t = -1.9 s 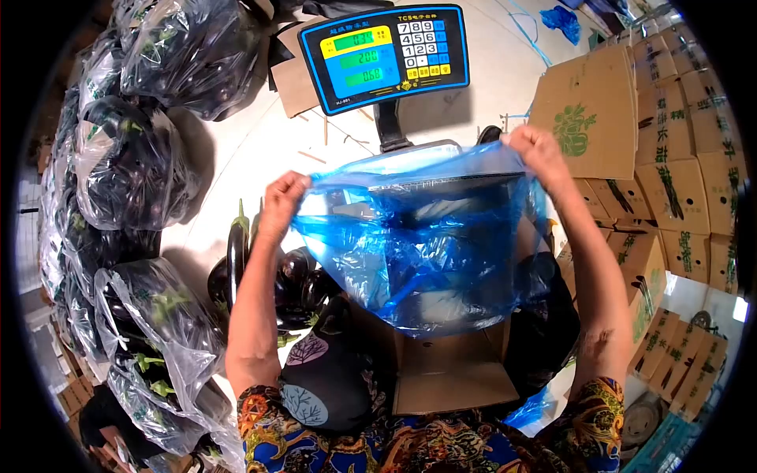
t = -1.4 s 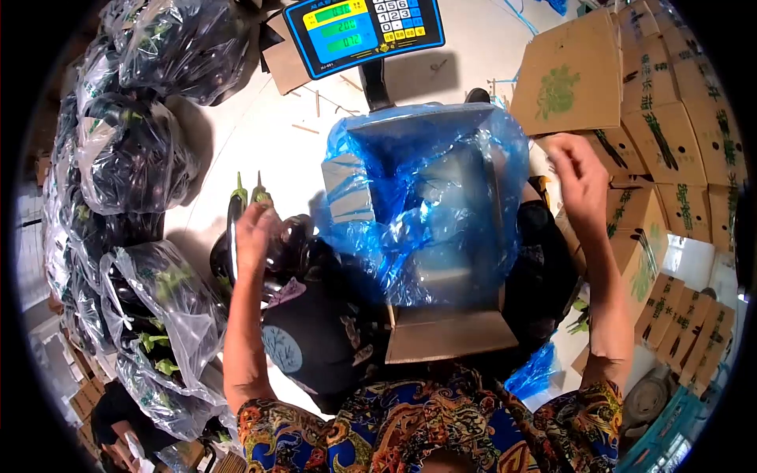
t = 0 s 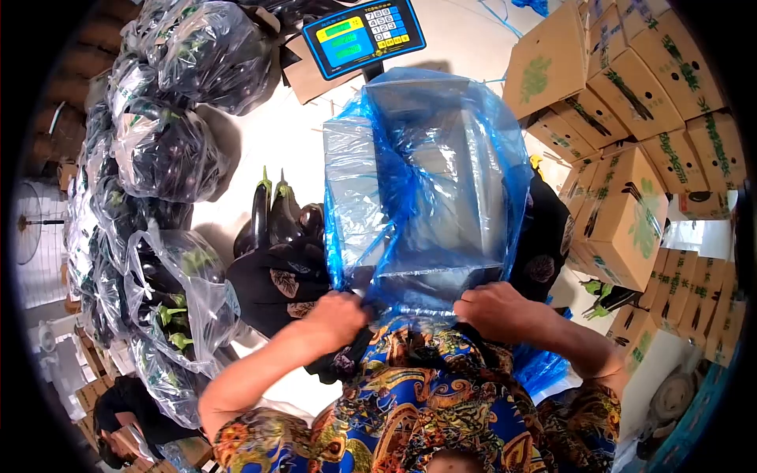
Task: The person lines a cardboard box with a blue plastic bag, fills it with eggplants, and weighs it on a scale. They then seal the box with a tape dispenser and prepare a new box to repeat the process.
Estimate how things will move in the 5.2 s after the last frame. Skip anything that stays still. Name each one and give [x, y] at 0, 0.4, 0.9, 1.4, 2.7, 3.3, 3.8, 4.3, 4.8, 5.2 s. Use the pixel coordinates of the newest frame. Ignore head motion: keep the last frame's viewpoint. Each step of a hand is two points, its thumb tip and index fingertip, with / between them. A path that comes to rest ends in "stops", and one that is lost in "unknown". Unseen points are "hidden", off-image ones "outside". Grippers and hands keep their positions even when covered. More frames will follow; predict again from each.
blue plastic liner bag: [426, 195] [421, 191] [429, 192] [442, 190] [430, 179] [429, 178] [424, 172] [422, 156] [433, 157] [440, 164]
left hand: [351, 325]/[359, 316] [376, 326]/[388, 309] [381, 310]/[384, 297] [351, 252]/[364, 228] [348, 216]/[354, 160] [353, 213]/[355, 163] [360, 209]/[353, 159] [359, 211]/[357, 162] [356, 203]/[347, 167] [272, 251]/[249, 238]
right hand: [471, 316]/[472, 313] [457, 277]/[451, 274] [585, 304]/[521, 300] [514, 467]/[438, 424] [458, 369]/[379, 304] [412, 306]/[350, 243] [400, 253]/[345, 199] [384, 146]/[357, 134] [404, 212]/[401, 200] [415, 206]/[411, 205]

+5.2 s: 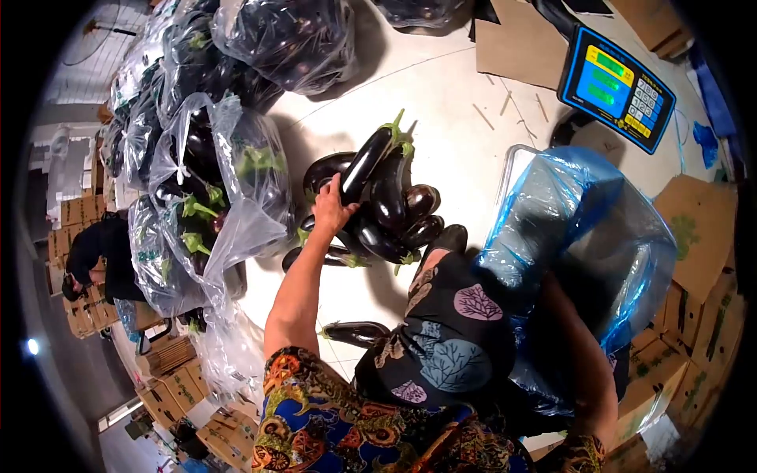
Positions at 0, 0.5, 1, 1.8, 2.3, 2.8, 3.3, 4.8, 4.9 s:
blue plastic liner bag: [574, 254] [577, 253] [590, 264] stops
long straight eggplant: [367, 162] [366, 179] [645, 194] [625, 292] [630, 455] [548, 455] [588, 445] hidden hidden
left hand: [356, 207]/[338, 176] [336, 198]/[363, 197] [545, 332]/[601, 226] [612, 332]/[614, 171] outside/[652, 467] [555, 468]/outside [606, 424]/[622, 440] [601, 432]/[618, 429] [597, 438]/[612, 432]
right hand: [526, 270]/[520, 262] [561, 285]/[560, 270] [655, 196]/[630, 175] [601, 381]/[635, 323] outside [540, 458]/[541, 450] [570, 452]/[569, 444] [558, 415]/[556, 411] [563, 420]/[561, 414]

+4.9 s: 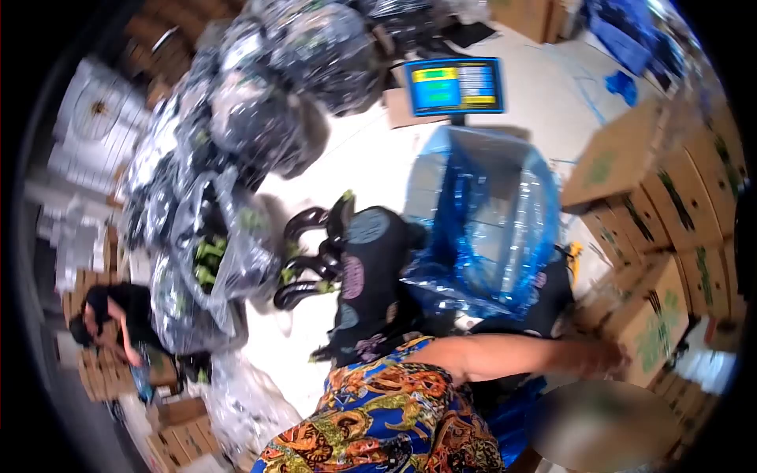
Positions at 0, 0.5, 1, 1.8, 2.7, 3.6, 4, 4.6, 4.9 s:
glossy dark eggplant: [299, 292] [299, 292] [297, 294] [297, 274] [287, 170] [465, 202] hidden hidden hidden
slightly bent tapered eggplant: [339, 219] [339, 219] [339, 219] [339, 219] [339, 219] [339, 219] [342, 217] [328, 209] [348, 186]
left hand: [605, 381]/[621, 367] [311, 285]/[317, 278] [303, 277]/[311, 283] [270, 280]/[309, 270] [269, 189]/[309, 175] [325, 274]/[321, 269] [345, 223]/[327, 220] [318, 207]/[325, 206] [348, 195]/[335, 186]
right hand: [568, 390]/[564, 387] [489, 290]/[492, 260] [459, 306]/[457, 291] [461, 313]/[452, 287] [389, 176]/[411, 155] [457, 210]/[471, 203] [455, 201]/[445, 213] [455, 204]/[449, 217] [471, 232]/[476, 233]

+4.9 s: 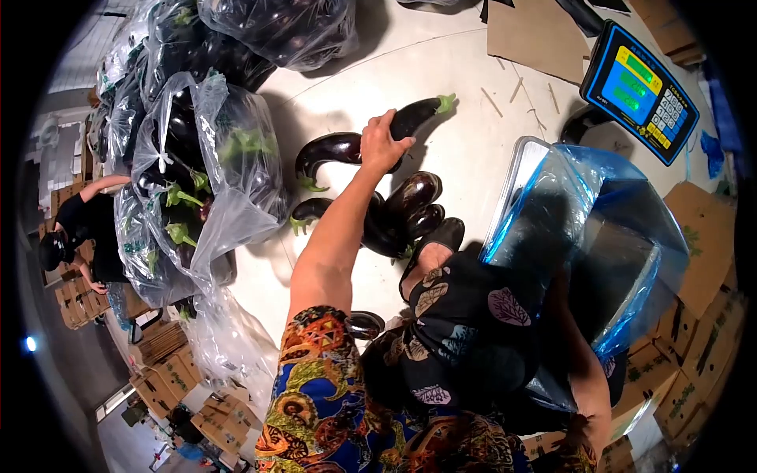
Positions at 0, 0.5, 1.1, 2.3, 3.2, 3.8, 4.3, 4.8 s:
hook-shaped eggplant: [382, 231] [365, 217] [345, 204] [347, 170] stops
plump eggplant with scuffed tip: [365, 325] [365, 325] [365, 325] [349, 301] [406, 199] [702, 252] [593, 261] [587, 241]
left hand: [413, 139]/[393, 116] [377, 228]/[348, 219] [323, 214]/[346, 201] [349, 321]/[338, 293] [330, 132]/[451, 162] [707, 292]/[697, 207] [404, 221]/[410, 212] [403, 217]/[388, 189]
right hand: [556, 257]/[552, 247] [557, 257]/[545, 253] [562, 256]/[552, 244] [572, 301]/[571, 283] [577, 301]/[580, 271] [656, 302]/[684, 235] [584, 265]/[586, 254] [580, 247]/[573, 248]

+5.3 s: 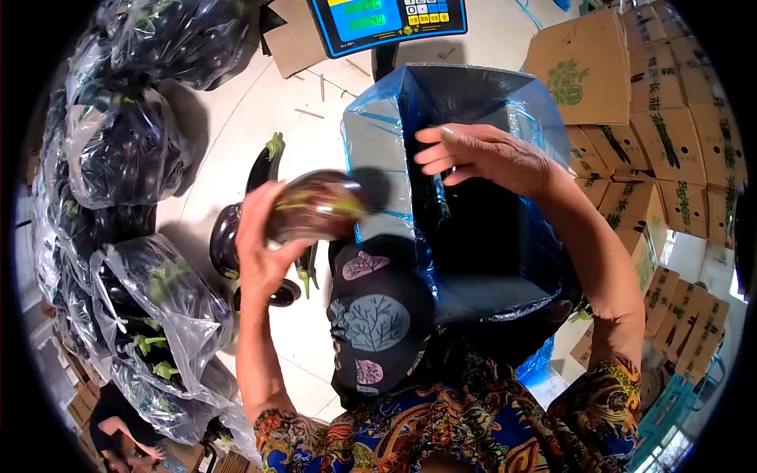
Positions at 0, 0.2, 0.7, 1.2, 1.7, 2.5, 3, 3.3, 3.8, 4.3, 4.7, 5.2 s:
hook-shaped eggplant: [238, 245] [238, 245] [238, 245] [238, 245] [239, 244] [273, 270] [273, 270] hidden hidden hidden hidden hidden
brown-scarred eggplant: [315, 208] [463, 208] [452, 162] [456, 153] [457, 145] stops
small eggplant: [306, 260] [308, 255] [310, 245] [301, 244] [308, 249] stops
large curved eggplant: [224, 234] [224, 234] [224, 234] [224, 234] [224, 234] [218, 216] [446, 181] [513, 230] [500, 204] [459, 221] [457, 215] [440, 208]
left hand: [311, 235]/[287, 184] [370, 209]/[350, 141] [313, 267]/[292, 258] [306, 263]/[289, 255] [250, 256]/[229, 257] [222, 244]/[216, 241] [354, 198]/[393, 121] [454, 215]/[504, 207] [466, 220]/[501, 217] [435, 201]/[466, 200] [452, 200]/[483, 168] [452, 167]/[450, 143]
right hand: [447, 128]/[422, 152] [477, 205]/[440, 173] [457, 228]/[458, 171] [471, 216]/[467, 171] [472, 213]/[464, 176] [492, 209]/[482, 185] [459, 209]/[450, 189] [467, 231]/[461, 192] [478, 220]/[468, 209] [478, 222]/[472, 214] [477, 218]/[467, 194] [469, 214]/[466, 188]

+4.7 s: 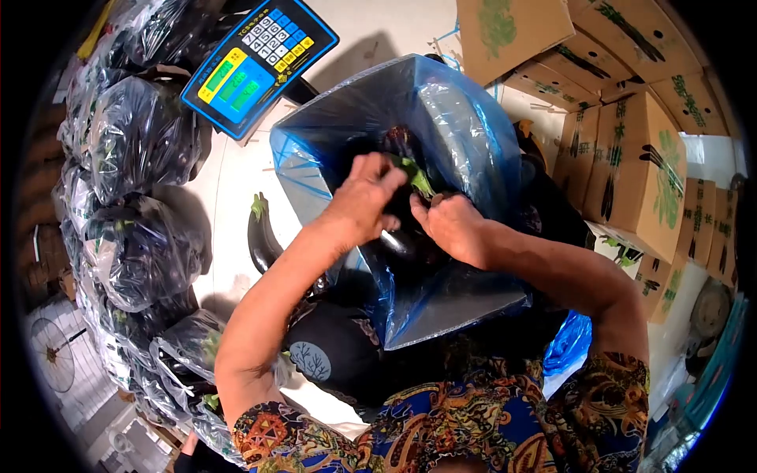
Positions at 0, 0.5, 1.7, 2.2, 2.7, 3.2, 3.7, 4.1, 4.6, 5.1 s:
small eggplant: [319, 286] [319, 286] [319, 286] [320, 283] [274, 297] [276, 309] [262, 324] stops
large curved eggplant: [402, 233] [392, 227] [394, 227] [375, 237] stops
open clear bag of eggplants: [195, 355] [195, 355] [195, 355] [195, 355] [195, 355] [195, 355] [195, 355] [213, 385] [211, 380] [223, 365]
left hand: [390, 220]/[408, 176] [391, 180]/[382, 155] [295, 309]/[277, 291] [331, 295]/[320, 291] [283, 309]/[275, 306] [309, 313]/[279, 321] [248, 392]/[221, 404] [252, 386]/[240, 385] [244, 371]/[240, 371] [258, 376]/[263, 382]
right hand: [435, 222]/[418, 200] [432, 216]/[417, 193] [418, 226]/[398, 187] [427, 238]/[409, 216] [429, 249]/[411, 228] [406, 253]/[390, 239] [387, 255]/[377, 236] [383, 264]/[376, 242] [387, 260]/[379, 241] [388, 262]/[376, 248]

